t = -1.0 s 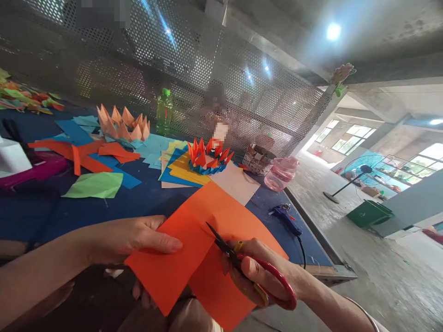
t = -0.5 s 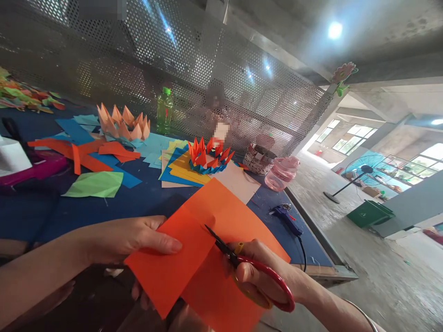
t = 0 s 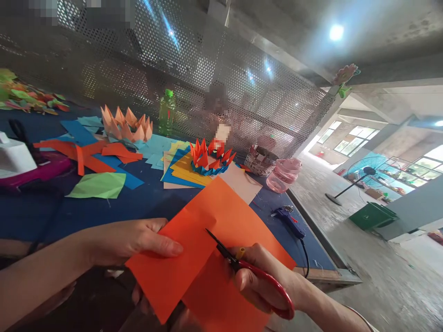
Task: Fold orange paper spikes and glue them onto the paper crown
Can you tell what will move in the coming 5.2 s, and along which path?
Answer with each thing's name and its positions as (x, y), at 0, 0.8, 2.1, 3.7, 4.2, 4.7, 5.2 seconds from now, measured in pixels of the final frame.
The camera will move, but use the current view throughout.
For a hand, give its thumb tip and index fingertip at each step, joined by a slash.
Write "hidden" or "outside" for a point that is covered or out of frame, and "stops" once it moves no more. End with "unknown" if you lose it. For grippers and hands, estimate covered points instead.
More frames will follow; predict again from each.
red and yellow handled scissors: (242, 265) (238, 263) (232, 253) hidden (227, 248) stops
large orange paper sheet: (225, 254) (217, 256) (215, 252) (213, 256) (213, 256) (214, 258) (215, 260)
small orange paper square: (170, 265) (169, 270) (169, 267) (172, 270) (174, 272) stops
left hand: (183, 250)/(186, 254) (186, 255)/(187, 254) (182, 255)/(191, 259) (184, 257)/(197, 256) (185, 260)/(201, 257) (188, 261)/(203, 261) (189, 262)/(207, 261)
right hand: (230, 280)/(244, 287) (241, 270)/(230, 284) (232, 266)/(228, 270) unknown

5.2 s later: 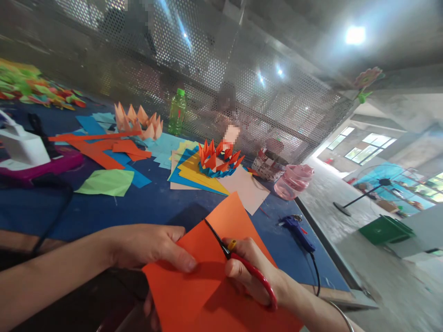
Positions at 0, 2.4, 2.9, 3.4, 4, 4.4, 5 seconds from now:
red and yellow handled scissors: (234, 256) (238, 245) (265, 244) (287, 248) (287, 248) (278, 244) (260, 230)
large orange paper sheet: (221, 272) hidden hidden (238, 224) (255, 185) (238, 206) (234, 216)
small orange paper square: (180, 281) hidden hidden (183, 209) (208, 171) (202, 208) (190, 227)
right hand: (227, 273)/(231, 278) (237, 231)/(228, 257) (257, 242)/(261, 257) (278, 242)/(275, 249) (282, 243)/(276, 250) (271, 240)/(267, 242) (256, 230)/(257, 224)

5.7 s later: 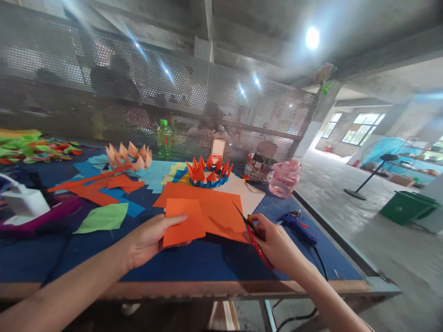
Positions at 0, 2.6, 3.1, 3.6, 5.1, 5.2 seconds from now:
red and yellow handled scissors: (251, 232) (239, 218) (236, 218) (241, 201) (251, 200) (251, 200)
large orange paper sheet: (216, 211) (204, 219) stops
small orange paper square: (184, 221) hidden (185, 187) (205, 206) stops
right hand: (245, 231)/(247, 225) (226, 182)/(223, 176) (243, 224)/(241, 213) (242, 195)/(242, 190) (230, 204)/(223, 197) (230, 210)/(220, 195)

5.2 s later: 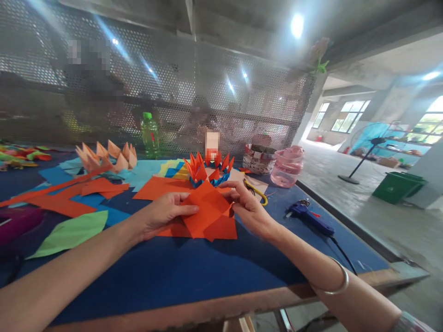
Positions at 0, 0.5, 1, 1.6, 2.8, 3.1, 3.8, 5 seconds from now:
small orange paper square: (204, 207) (206, 214) (212, 199) (212, 198) (211, 201) (210, 198) (210, 203) (209, 207)
left hand: (205, 208)/(208, 203) (207, 218)/(205, 217) (198, 187)/(203, 182) (203, 202)/(203, 208) (203, 204)/(192, 201) (205, 202)/(197, 184) (209, 206)/(204, 212) (209, 207)/(204, 210)
right hand: (233, 207)/(219, 190) (215, 213)/(224, 216) (223, 197)/(230, 204) (224, 197)/(228, 204) (218, 202)/(226, 194) (219, 201)/(221, 205) (219, 201)/(222, 213) (218, 202)/(220, 214)

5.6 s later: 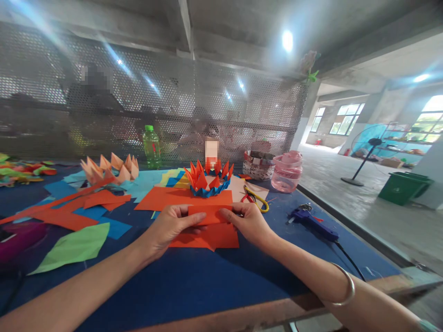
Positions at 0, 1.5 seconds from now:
left hand: (210, 215)/(205, 219) (214, 224)/(208, 233)
right hand: (220, 210)/(222, 223) (212, 229)/(211, 229)

